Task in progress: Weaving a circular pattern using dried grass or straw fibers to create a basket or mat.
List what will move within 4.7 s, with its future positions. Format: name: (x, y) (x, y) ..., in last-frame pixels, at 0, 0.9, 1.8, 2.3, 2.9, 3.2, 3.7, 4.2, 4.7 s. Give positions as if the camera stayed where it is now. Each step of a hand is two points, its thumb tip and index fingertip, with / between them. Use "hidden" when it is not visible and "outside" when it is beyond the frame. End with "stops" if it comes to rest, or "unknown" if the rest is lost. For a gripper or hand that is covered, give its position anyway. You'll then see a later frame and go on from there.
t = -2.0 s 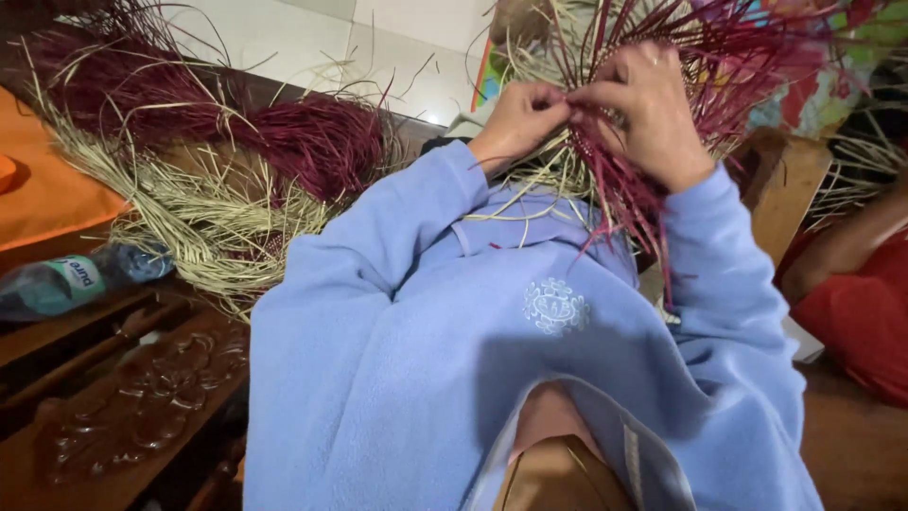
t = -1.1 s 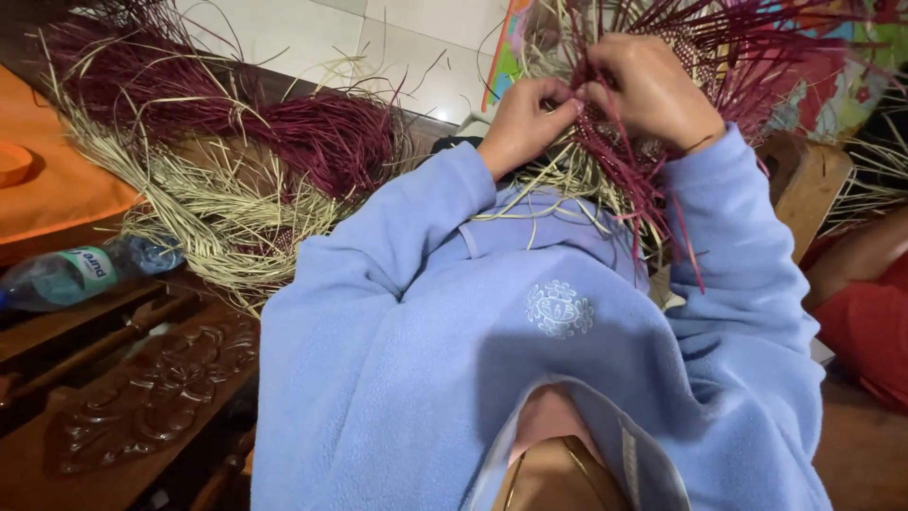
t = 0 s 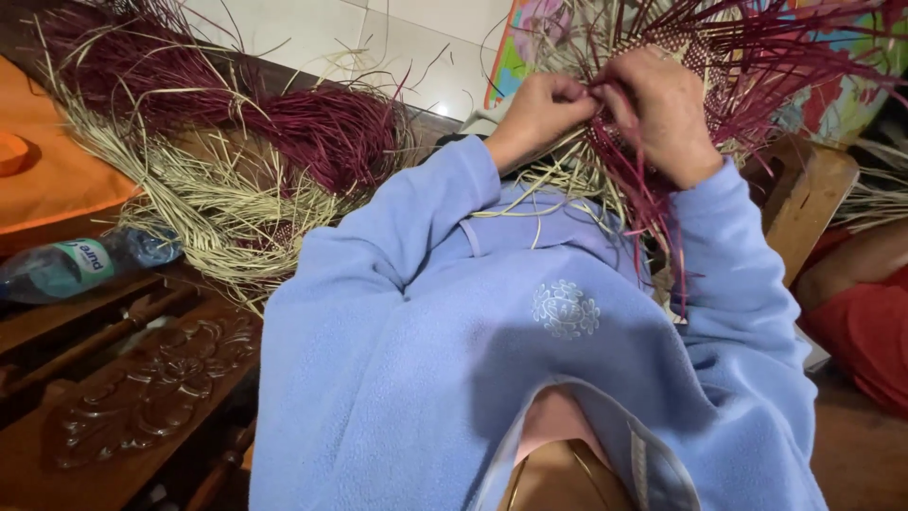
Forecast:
maroon and cream woven straw mat: (671, 74) (678, 81) (679, 86) (673, 90) (689, 49) (608, 15) (566, 54) (559, 55) (575, 44)
left hand: (590, 107)/(583, 111) (592, 93)/(599, 103) (600, 109)/(604, 107) (604, 95)/(596, 95) (603, 48)/(607, 41) (531, 18)/(530, 18) (484, 78)/(481, 65) (489, 92)/(487, 89) (511, 76)/(505, 71)
right hand: (607, 89)/(606, 79) (613, 114)/(609, 107) (637, 81)/(633, 74) (617, 135)/(616, 149) (592, 190)/(591, 186) (568, 217)/(577, 209) (735, 225)/(732, 194) (482, 138)/(484, 119) (519, 104)/(516, 79)

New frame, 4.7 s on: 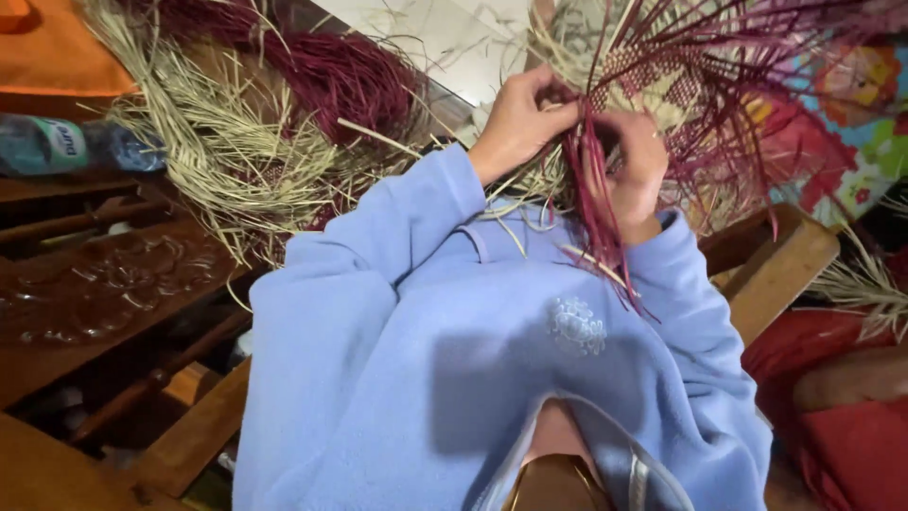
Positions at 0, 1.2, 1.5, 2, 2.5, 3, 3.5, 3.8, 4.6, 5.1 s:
maroon and cream woven straw mat: (653, 102) (700, 128) (679, 142) (674, 127) (680, 128) (688, 127) (684, 131) (683, 130) (688, 131) (693, 130)
left hand: (578, 112)/(573, 106) (607, 122)/(605, 121) (586, 134)/(588, 127) (584, 124)/(580, 132) (599, 130)/(598, 134) (603, 131)/(597, 141) (599, 136)/(597, 143) (605, 129)/(605, 136) (609, 130)/(607, 138) (615, 127)/(612, 130)
right hand: (587, 143)/(594, 120) (590, 154)/(581, 141) (553, 188)/(546, 149) (610, 165)/(633, 165) (638, 140)/(637, 130) (655, 146)/(657, 126) (626, 134)/(624, 122) (626, 148)/(620, 134) (625, 144)/(627, 141) (644, 147)/(644, 136)

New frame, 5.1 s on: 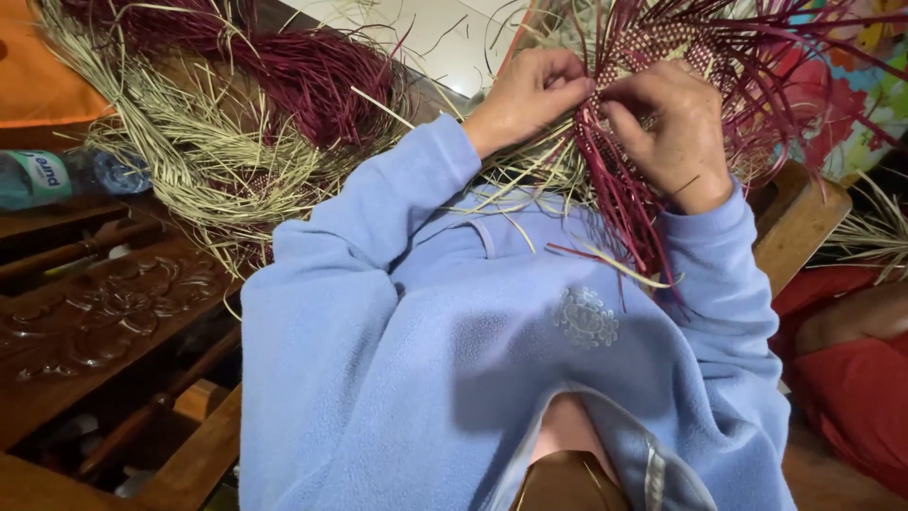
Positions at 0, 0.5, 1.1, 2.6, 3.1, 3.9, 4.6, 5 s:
maroon and cream woven straw mat: (664, 85) (669, 88) (665, 88) (665, 87) (656, 101) (649, 98) (650, 88) (647, 85)
left hand: (583, 90)/(581, 94) (595, 103)/(589, 100) (586, 99)/(583, 102) (584, 94)/(584, 85) (569, 95)/(566, 106) (547, 90)/(551, 94) (561, 101)/(560, 109) (558, 102)/(568, 102)
right hand: (614, 107)/(613, 96) (609, 76)/(623, 80) (612, 99)/(610, 87) (611, 90)/(614, 81) (561, 153)/(534, 122) (604, 128)/(591, 95) (581, 93)/(585, 89) (583, 104)/(580, 95)

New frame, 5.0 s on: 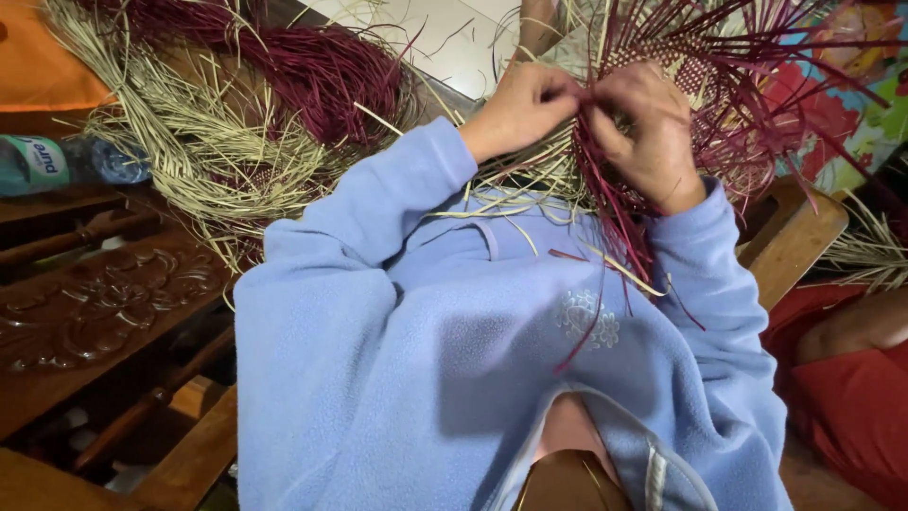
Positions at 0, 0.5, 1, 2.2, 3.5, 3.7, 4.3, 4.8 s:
maroon and cream woven straw mat: (658, 91) (655, 92) (656, 97) (658, 94) (655, 92) (658, 93) (665, 104) (661, 121)
left hand: (568, 105)/(577, 105) (576, 107)/(572, 107) (574, 100)/(573, 109) (586, 94)/(575, 103) (585, 104)/(590, 75) (586, 105)/(586, 93) (595, 103)/(584, 102) (570, 120)/(570, 118)
right hand: (594, 108)/(591, 99) (592, 92)/(599, 89) (595, 118)/(591, 105) (601, 130)/(607, 122) (601, 104)/(601, 80) (600, 103)/(600, 83) (602, 123)/(597, 107) (552, 173)/(531, 144)

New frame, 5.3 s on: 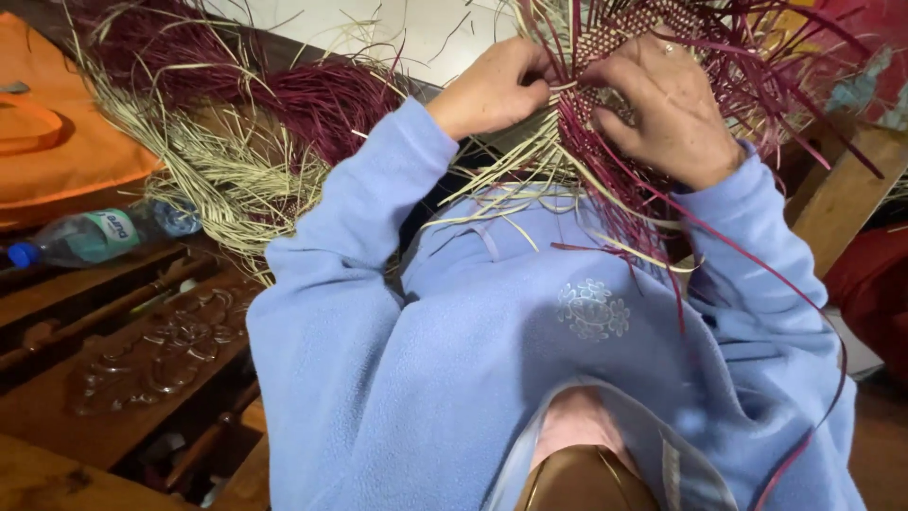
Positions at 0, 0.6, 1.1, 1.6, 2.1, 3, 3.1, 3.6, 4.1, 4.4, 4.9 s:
maroon and cream woven straw mat: (641, 68) (650, 70) (652, 89) (653, 77) (644, 81) (652, 72) (649, 74) (646, 73) (648, 62) (648, 65) (658, 73)
left hand: (538, 91)/(547, 96) (564, 101)/(562, 103) (570, 103)/(566, 109) (560, 97)/(572, 95) (565, 105)/(563, 109) (567, 95)/(559, 105) (568, 91)/(559, 103) (563, 84)/(567, 85) (568, 86)/(563, 76) (569, 90)/(572, 69) (569, 85)/(567, 83)
right hand: (603, 108)/(595, 78) (588, 87)/(579, 71) (606, 59)/(599, 34) (591, 104)/(586, 86) (573, 74)/(585, 68) (587, 68)/(578, 61) (585, 64)/(579, 56) (591, 109)/(584, 99) (587, 90)/(589, 61) (567, 107)/(580, 55) (521, 216)/(531, 156)

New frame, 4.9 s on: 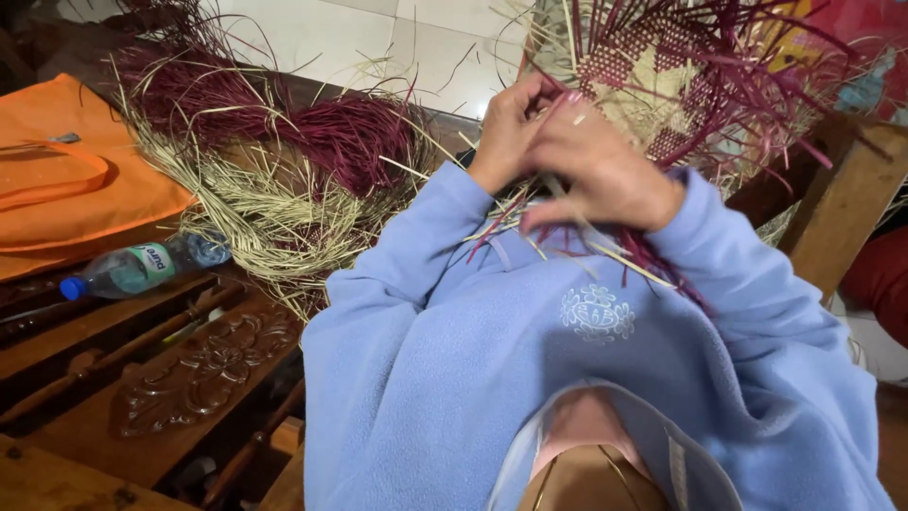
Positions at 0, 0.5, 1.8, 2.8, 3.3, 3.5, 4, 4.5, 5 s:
maroon and cream woven straw mat: (647, 88) (641, 100) (628, 86) (628, 81) (627, 82) (631, 84) stops
left hand: (566, 104)/(564, 102) (555, 116)/(561, 117) (553, 115)/(552, 116) (556, 114)/(555, 118) (550, 102)/(553, 112) (556, 107)/(556, 110) (560, 96)/(562, 94) (562, 106)/(566, 89) (561, 96)/(560, 97)
right hand: (522, 228)/(529, 172) (530, 269)/(491, 172) (568, 97)/(567, 85) (568, 89)/(564, 84) (576, 111)/(562, 100) (576, 107)/(565, 95) (590, 66)/(599, 49) (585, 82)/(594, 29) (578, 125)/(584, 110)

